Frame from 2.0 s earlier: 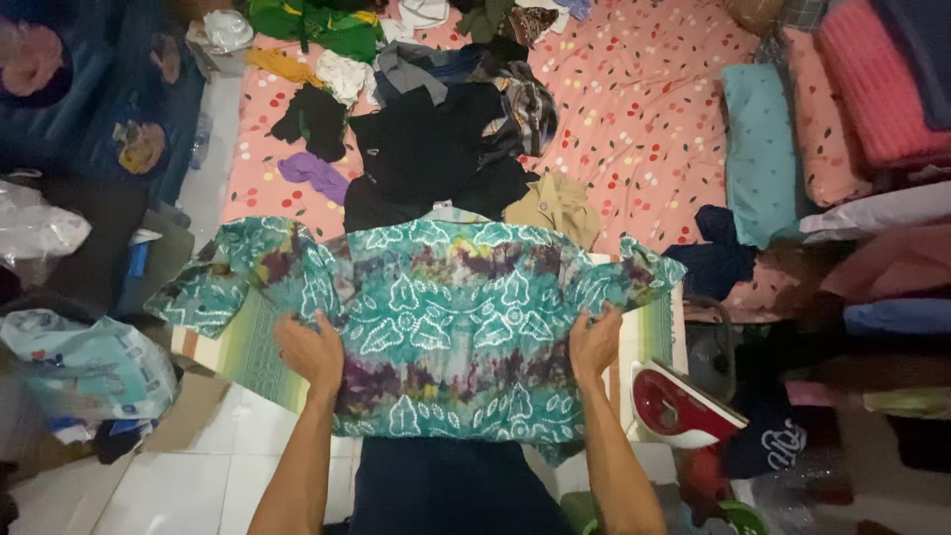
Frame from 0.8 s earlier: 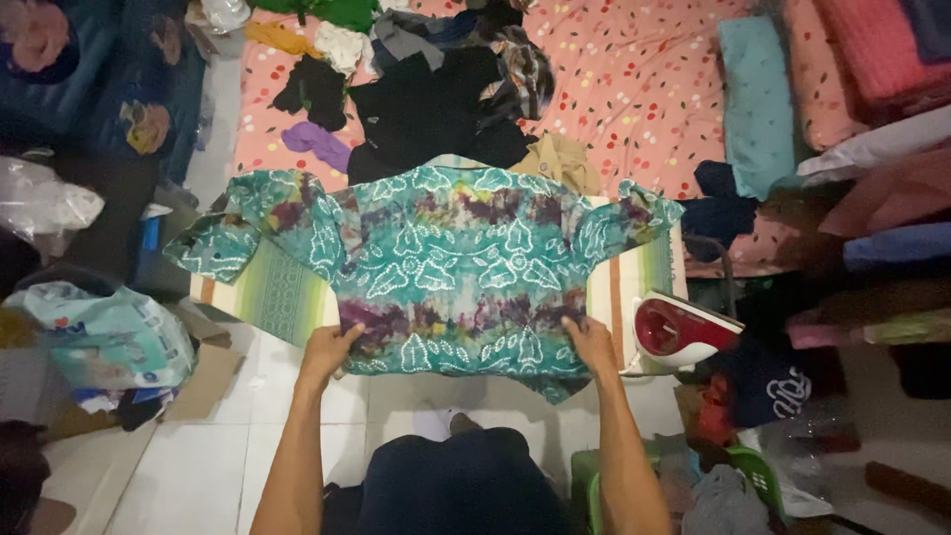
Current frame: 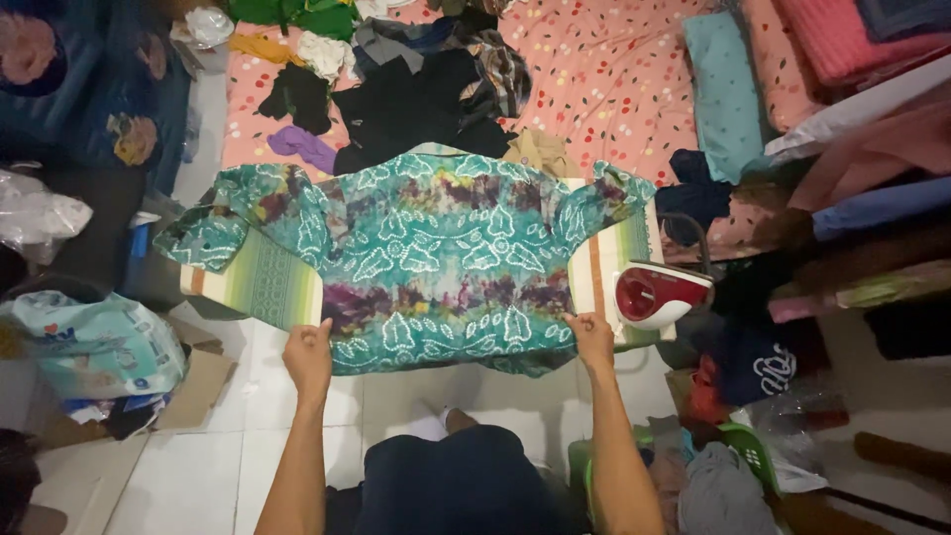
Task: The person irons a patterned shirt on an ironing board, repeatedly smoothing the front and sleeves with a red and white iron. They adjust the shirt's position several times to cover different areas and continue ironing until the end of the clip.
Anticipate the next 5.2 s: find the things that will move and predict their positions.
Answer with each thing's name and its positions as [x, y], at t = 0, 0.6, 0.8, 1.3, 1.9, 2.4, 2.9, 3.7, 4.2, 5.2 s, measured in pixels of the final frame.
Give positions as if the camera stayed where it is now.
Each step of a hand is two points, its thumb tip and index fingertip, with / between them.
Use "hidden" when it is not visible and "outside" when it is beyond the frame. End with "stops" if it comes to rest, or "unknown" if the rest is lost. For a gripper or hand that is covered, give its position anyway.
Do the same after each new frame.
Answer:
red and white iron: [658, 294] [663, 297] [665, 296] [607, 296] [503, 305] [496, 259] [489, 254] [516, 216] [513, 235] [525, 183]
left hand: [329, 323]/[319, 336] [380, 317]/[360, 297] [398, 316]/[380, 291] [409, 311]/[390, 287] [424, 298]/[405, 270] [424, 280]/[405, 253] [421, 254]/[397, 229] [428, 247]/[403, 220] [465, 245]/[460, 212] [460, 217]/[451, 185]
right hand: [564, 318]/[574, 323] [636, 317]/[667, 320] [636, 310]/[658, 310] [609, 290]/[618, 306] [491, 293]/[508, 301] [490, 241]/[516, 229] [478, 242]/[486, 221] [512, 197]/[527, 183] [508, 218]/[520, 204] [525, 166]/[541, 160]

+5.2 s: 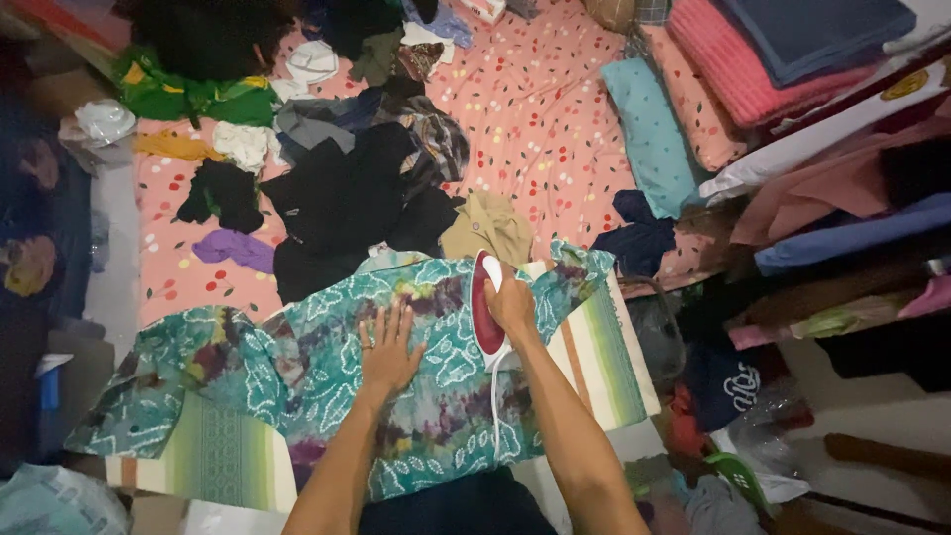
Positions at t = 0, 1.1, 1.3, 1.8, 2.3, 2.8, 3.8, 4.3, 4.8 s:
red and white iron: [490, 305] [463, 313] [459, 329] [454, 316] [461, 347] [458, 373] [415, 316] [415, 297] [414, 301]
left hand: [424, 341]/[409, 306] [422, 342]/[405, 308] [424, 343]/[407, 310] [421, 344]/[409, 314] [408, 376]/[394, 346] [383, 381]/[361, 354] [383, 357]/[368, 325] [376, 338]/[356, 310] [374, 336]/[354, 308]
right hand: [486, 282]/[501, 269] [456, 289]/[468, 272] [450, 310]/[460, 291] [447, 295]/[460, 279] [451, 326]/[462, 305] [445, 357]/[450, 331] [405, 317]/[393, 293] [396, 298]/[401, 280] [397, 300]/[391, 278]

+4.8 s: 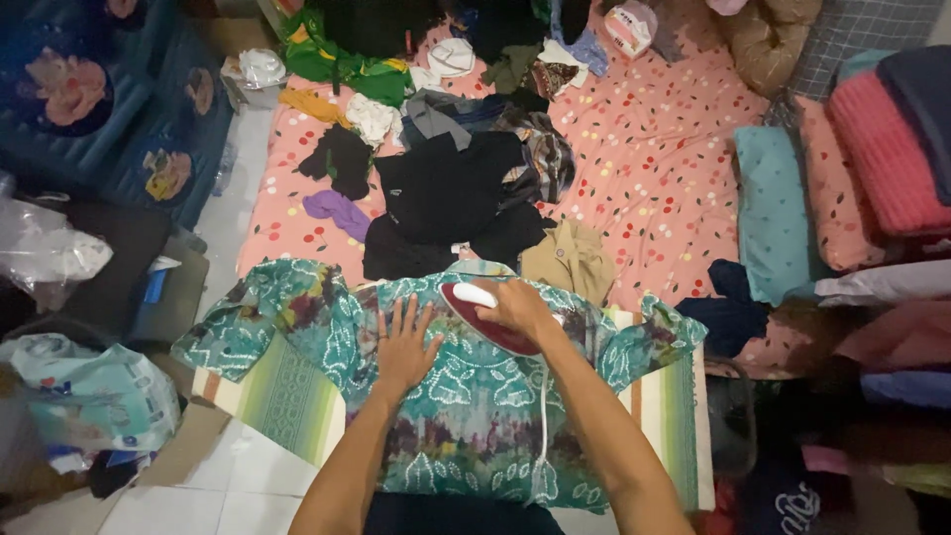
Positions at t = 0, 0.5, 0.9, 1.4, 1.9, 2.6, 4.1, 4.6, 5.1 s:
red and white iron: [492, 317] [488, 307] [485, 315] [491, 319] [468, 356] [414, 365] [409, 351] [405, 328] [405, 328]
left hand: [442, 338]/[431, 304] [442, 335]/[429, 302] [440, 338]/[424, 304] [419, 353]/[399, 317] [373, 342]/[355, 309] [354, 292]/[348, 293] [364, 282]/[365, 284] [371, 291]/[364, 295] [369, 286]/[367, 284]
right hand: [477, 311]/[476, 287] [474, 303]/[470, 276] [466, 307]/[475, 286] [476, 299]/[486, 275] [451, 339]/[463, 311] [401, 344]/[423, 318] [395, 329]/[418, 316] [392, 307]/[411, 289] [391, 305]/[410, 287]

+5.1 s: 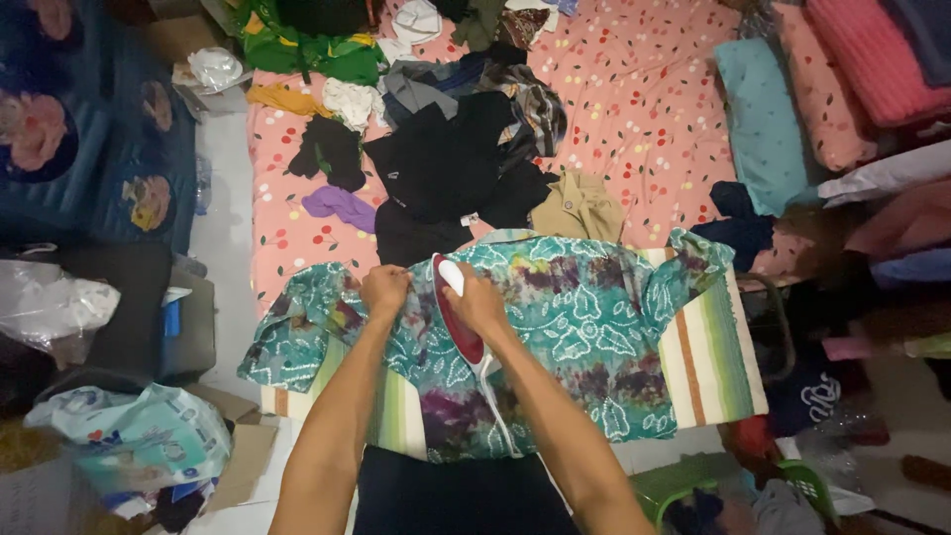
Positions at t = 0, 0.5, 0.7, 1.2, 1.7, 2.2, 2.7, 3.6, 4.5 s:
teal patterned shirt: [530, 339] [533, 339] [532, 339] [530, 339] [531, 340] [534, 345] [534, 346] [552, 354] [548, 350]
red and white iron: [462, 309] [454, 309] [453, 311] [467, 298] [480, 322] [476, 313] [482, 364] [518, 368] [509, 336]
left hand: [409, 276]/[406, 275] [399, 277]/[400, 279] [398, 276]/[401, 279] [397, 276]/[396, 275] [394, 278]/[396, 278] [403, 292]/[397, 288] [384, 302]/[375, 287] [422, 367]/[419, 374] [418, 351]/[408, 357]
right hand: [445, 289]/[457, 269] [437, 291]/[448, 268] [436, 298]/[442, 270] [456, 277]/[471, 260] [467, 300]/[482, 281] [462, 293]/[477, 273] [457, 358]/[480, 318] [516, 350]/[536, 323] [503, 316]/[520, 293]

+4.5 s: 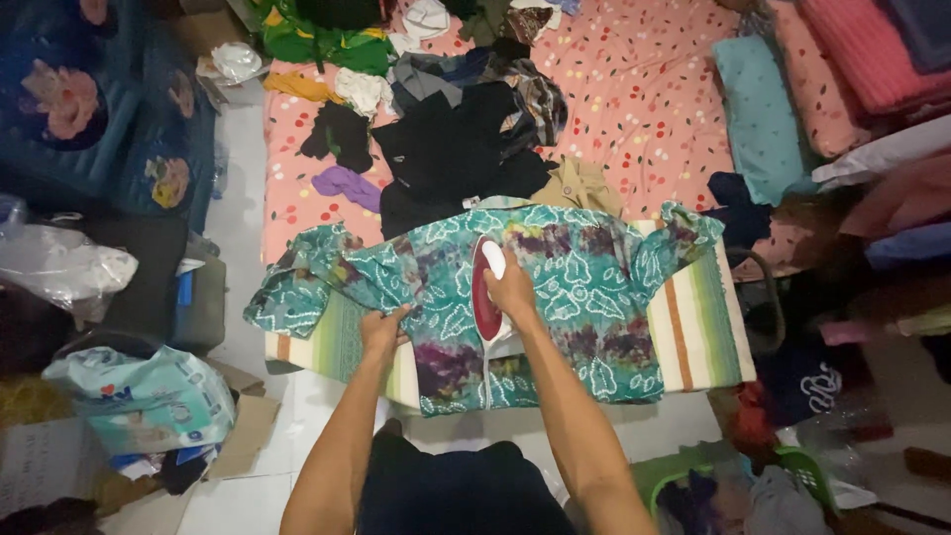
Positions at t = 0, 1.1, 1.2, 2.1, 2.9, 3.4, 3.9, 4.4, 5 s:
red and white iron: [492, 291] [505, 329] [506, 333] [501, 335] [474, 332] [458, 313] [462, 314] [465, 336] [463, 380]
left hand: [407, 308]/[398, 315] [441, 341]/[433, 350] [436, 341]/[427, 356] [422, 338]/[418, 353] [414, 331]/[413, 344] [412, 328]/[411, 334] [407, 327]/[407, 332] [413, 334]/[411, 338] [435, 374]/[428, 371]
right hand: [486, 270]/[504, 252] [505, 310]/[522, 293] [507, 313]/[522, 295] [498, 317]/[515, 294] [462, 318]/[475, 291] [444, 305]/[447, 276] [449, 299]/[463, 273] [451, 325]/[458, 297] [453, 375]/[455, 341]

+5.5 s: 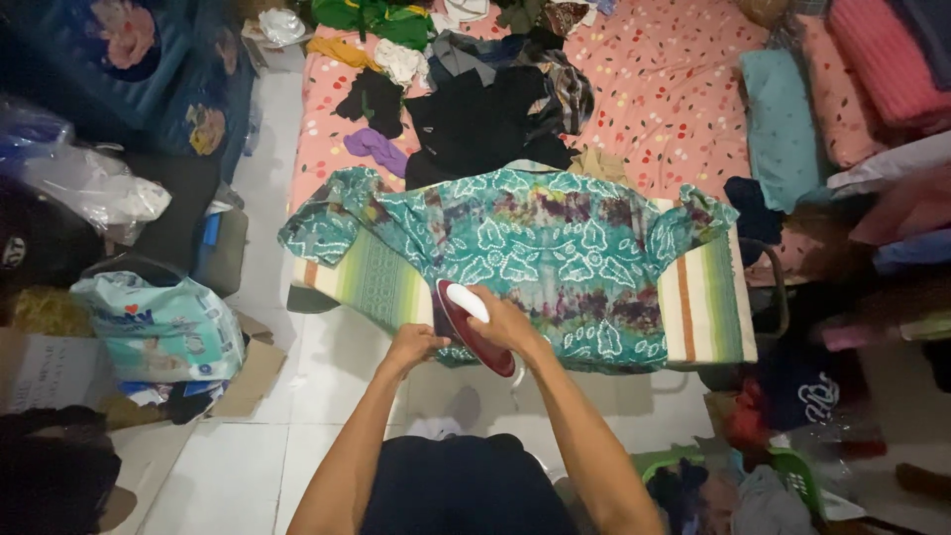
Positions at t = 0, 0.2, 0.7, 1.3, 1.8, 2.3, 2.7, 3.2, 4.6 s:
red and white iron: [475, 325] [479, 323] [484, 320] [509, 339] [502, 330] [478, 329] [494, 334] [521, 346] [586, 327]
left hand: [449, 343]/[440, 343] [448, 348]/[438, 351] [450, 350]/[442, 351] [460, 344]/[464, 334] [451, 338]/[447, 347] [450, 349]/[446, 348] [452, 353]/[447, 351] [445, 342]/[441, 339] [541, 327]/[541, 299]
right hand: [468, 321]/[464, 290] [470, 315]/[470, 283] [473, 307]/[481, 278] [502, 333]/[505, 299] [494, 321]/[497, 288] [474, 327]/[466, 293] [485, 326]/[490, 295] [522, 330]/[544, 308] [586, 311]/[598, 292]

